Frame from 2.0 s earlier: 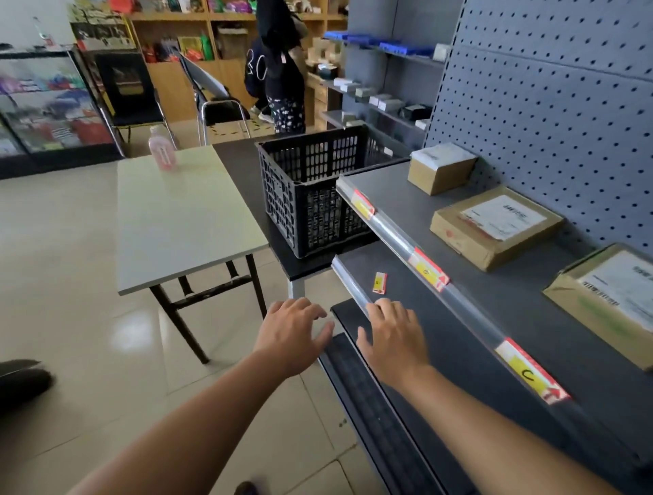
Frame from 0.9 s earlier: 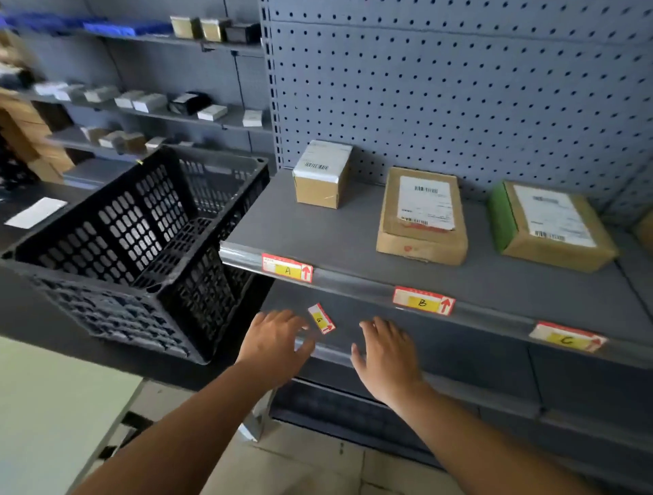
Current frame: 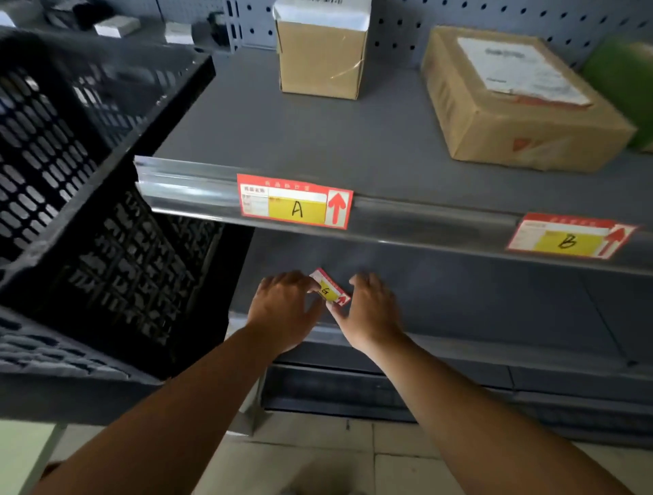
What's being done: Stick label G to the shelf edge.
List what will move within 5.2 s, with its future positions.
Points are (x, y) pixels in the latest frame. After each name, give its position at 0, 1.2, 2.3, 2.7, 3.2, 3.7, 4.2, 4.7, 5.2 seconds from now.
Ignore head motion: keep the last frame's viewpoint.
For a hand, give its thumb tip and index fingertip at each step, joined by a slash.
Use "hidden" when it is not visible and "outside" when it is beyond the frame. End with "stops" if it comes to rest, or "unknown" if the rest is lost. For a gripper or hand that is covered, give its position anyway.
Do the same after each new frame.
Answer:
red and yellow label G: (330, 288) (389, 346) outside outside outside outside outside outside outside
left hand: (320, 297)/(318, 291) (371, 339)/(361, 332) outside outside outside outside outside outside outside
right hand: (328, 299)/(352, 279) (419, 336)/(420, 338) outside unknown

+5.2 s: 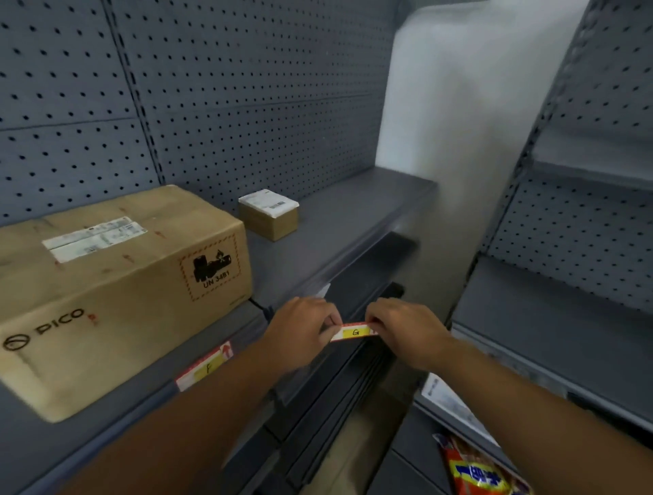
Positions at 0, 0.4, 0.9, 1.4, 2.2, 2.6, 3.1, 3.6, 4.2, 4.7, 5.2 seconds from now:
red and yellow label G: (353, 332) (336, 272) (335, 255) (337, 260) (331, 258) (338, 258) (340, 262) (338, 262) hidden hidden hidden
left hand: (337, 329)/(337, 326) (326, 272)/(324, 271) (329, 256)/(327, 255) (327, 266)/(327, 265) (323, 258)/(323, 259) (326, 263)/(326, 262) (332, 266)/(326, 266) (331, 266)/(322, 265) (274, 308)/(262, 318) outside unknown
right hand: (370, 324)/(370, 325) (353, 265)/(352, 266) (345, 246)/(348, 246) (345, 254)/(349, 253) (345, 267)/(348, 250) (345, 264)/(347, 246) (344, 264)/(351, 254) (348, 254)/(350, 253) (325, 268)/(326, 253) outside unknown

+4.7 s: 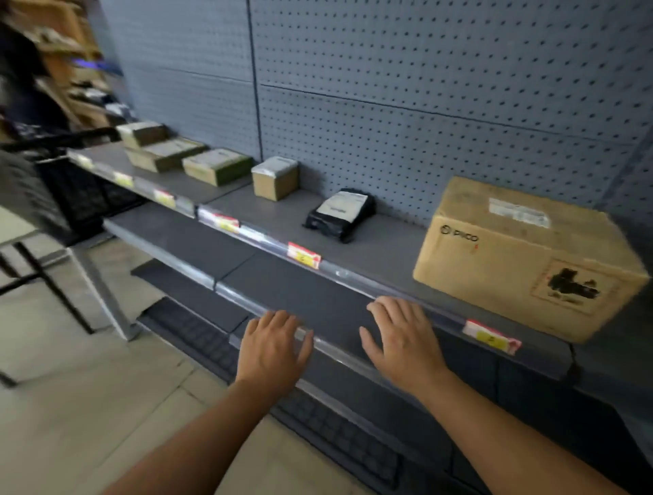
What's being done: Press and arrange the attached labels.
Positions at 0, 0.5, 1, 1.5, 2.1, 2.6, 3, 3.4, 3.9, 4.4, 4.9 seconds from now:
left hand: (308, 333)/(301, 330) (128, 371)/(117, 371) (131, 348)/(113, 342) (53, 296)/(40, 291) (34, 217)/(31, 215) (46, 171)/(45, 170) (66, 157)/(71, 155) (64, 158)/(70, 155) (63, 164)/(70, 155) stops
right hand: (366, 327)/(375, 312) (170, 355)/(185, 327) (163, 336)/(172, 312) (85, 288)/(100, 273) (50, 219)/(66, 215) (55, 175)/(69, 170) (71, 161)/(81, 156) (68, 165)/(79, 159) (66, 169)/(77, 161) (60, 168)/(74, 157) (67, 175)/(79, 157)

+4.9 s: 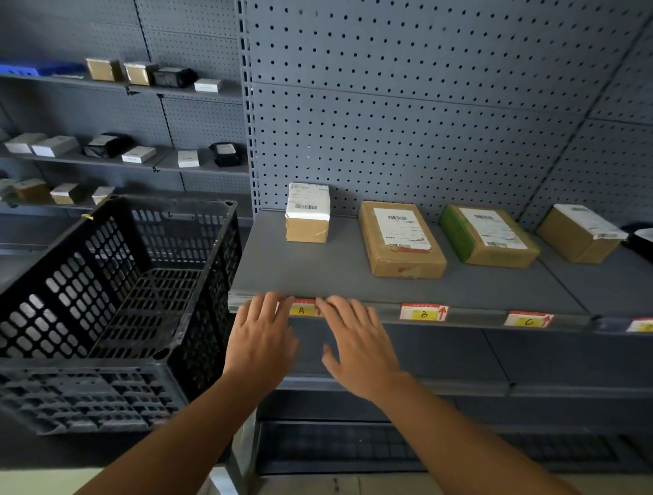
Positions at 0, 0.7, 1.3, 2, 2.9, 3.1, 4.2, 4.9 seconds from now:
left hand: (288, 333)/(287, 302) (418, 354)/(414, 306) (424, 345)/(417, 309) (443, 351)/(437, 312) (521, 351)/(517, 314) (521, 351)/(515, 314) outside (651, 362)/(642, 324)
right hand: (324, 344)/(322, 299) (440, 356)/(435, 310) (435, 346)/(433, 310) (505, 353)/(503, 316) (542, 354)/(538, 316) (544, 356)/(538, 315) outside outside

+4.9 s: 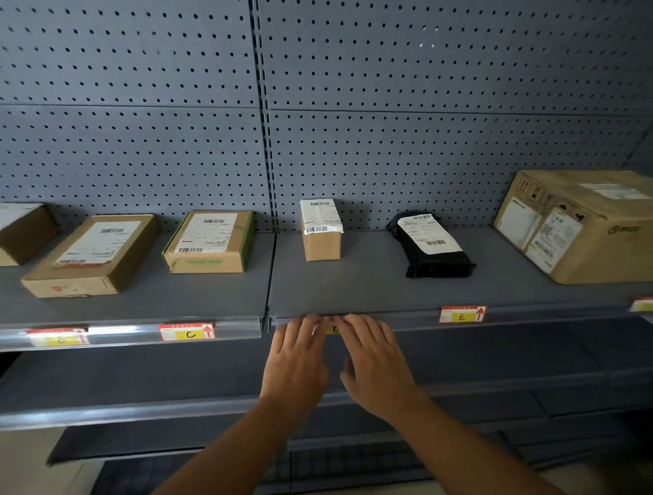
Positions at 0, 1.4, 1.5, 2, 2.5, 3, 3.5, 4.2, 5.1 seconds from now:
left hand: (319, 363)/(321, 322) (457, 349)/(450, 306) (457, 347)/(450, 304) (449, 353)/(443, 313) (449, 360)/(441, 317) (565, 373)/(550, 328) outside outside/(642, 303) outside
right hand: (347, 365)/(340, 322) (488, 347)/(475, 308) (488, 346)/(474, 309) (480, 345)/(470, 308) (478, 360)/(467, 317) (601, 372)/(585, 329) outside outside outside

